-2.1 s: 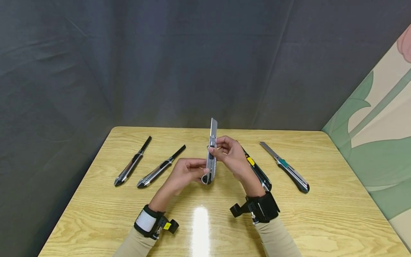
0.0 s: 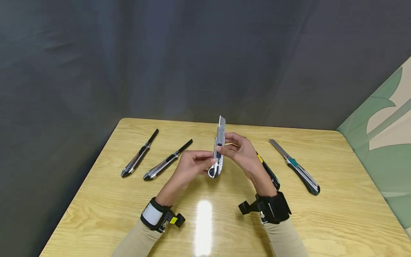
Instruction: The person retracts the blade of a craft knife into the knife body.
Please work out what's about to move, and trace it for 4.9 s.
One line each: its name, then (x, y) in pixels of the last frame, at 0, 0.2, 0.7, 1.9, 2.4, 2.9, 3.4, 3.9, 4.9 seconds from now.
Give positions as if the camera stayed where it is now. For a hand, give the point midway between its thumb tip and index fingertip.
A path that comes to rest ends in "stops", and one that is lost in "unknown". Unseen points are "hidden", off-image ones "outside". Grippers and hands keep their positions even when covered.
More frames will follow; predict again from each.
silver craft knife with black slider: (219, 152) (217, 152) (216, 149) (214, 151) (214, 152) (213, 151) (212, 150) (212, 147) (210, 148)
left hand: (220, 158) (220, 158) (217, 154) (215, 154) (215, 156) (214, 156) (213, 155) (212, 151) (211, 152)
right hand: (223, 142) (220, 143) (221, 141) (218, 144) (217, 145) (216, 145) stops

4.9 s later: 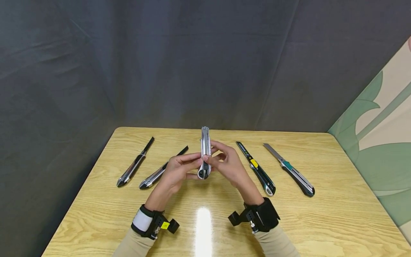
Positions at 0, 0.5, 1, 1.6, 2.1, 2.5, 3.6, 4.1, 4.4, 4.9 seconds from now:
silver craft knife with black slider: (205, 153) (205, 153) (206, 155) (208, 162) (209, 167) (209, 171) stops
left hand: (207, 157) (206, 157) (207, 158) (210, 167) (212, 171) (211, 172) (209, 172) (207, 170) stops
right hand: (209, 150) (208, 151) (209, 153) (213, 159) (215, 165) (214, 168) (217, 168) (242, 155) (256, 154) (259, 162)

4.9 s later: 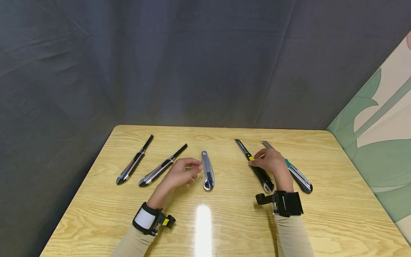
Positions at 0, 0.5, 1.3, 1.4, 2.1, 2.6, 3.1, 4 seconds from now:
dark green craft knife with yellow slider: (259, 172) (259, 172) (247, 161) (246, 161) (229, 158) (223, 158) (222, 157) (221, 155)
left hand: (206, 166) (207, 166) (213, 166) (214, 166) (223, 169) (226, 169) (225, 166) (222, 163)
right hand: (258, 160) (258, 163) (250, 152) (248, 150) (233, 146) (228, 146) (226, 145) (226, 141)

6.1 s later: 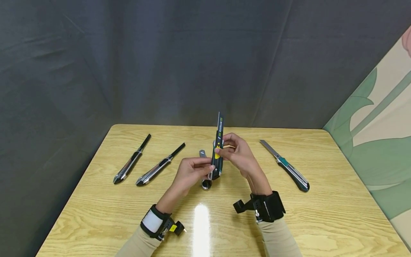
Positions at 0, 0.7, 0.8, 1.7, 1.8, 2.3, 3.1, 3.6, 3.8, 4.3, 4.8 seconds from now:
dark green craft knife with yellow slider: (218, 155) (216, 153) (215, 152) (216, 153) (216, 154) (214, 153) (212, 151) stops
left hand: (218, 163) (216, 161) (216, 161) (216, 162) (215, 162) (214, 161) (211, 158) stops
right hand: (222, 146) (219, 146) (219, 146) (219, 147) (218, 148) (217, 149) (215, 146) (214, 148) (214, 148) (214, 150) (212, 151)

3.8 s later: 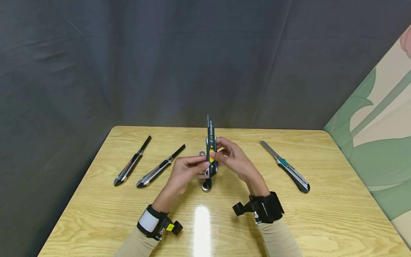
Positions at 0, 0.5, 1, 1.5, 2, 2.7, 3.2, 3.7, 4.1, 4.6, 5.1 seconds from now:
dark green craft knife with yellow slider: (211, 152) (212, 152) (211, 152) (209, 151) (210, 151) (210, 153) (211, 154) (212, 155) (214, 157) (220, 160) (219, 166)
right hand: (214, 150) (214, 151) (212, 153) (211, 152) (212, 150) (212, 154) (213, 155) (214, 154) (218, 152) (225, 154) (224, 159)

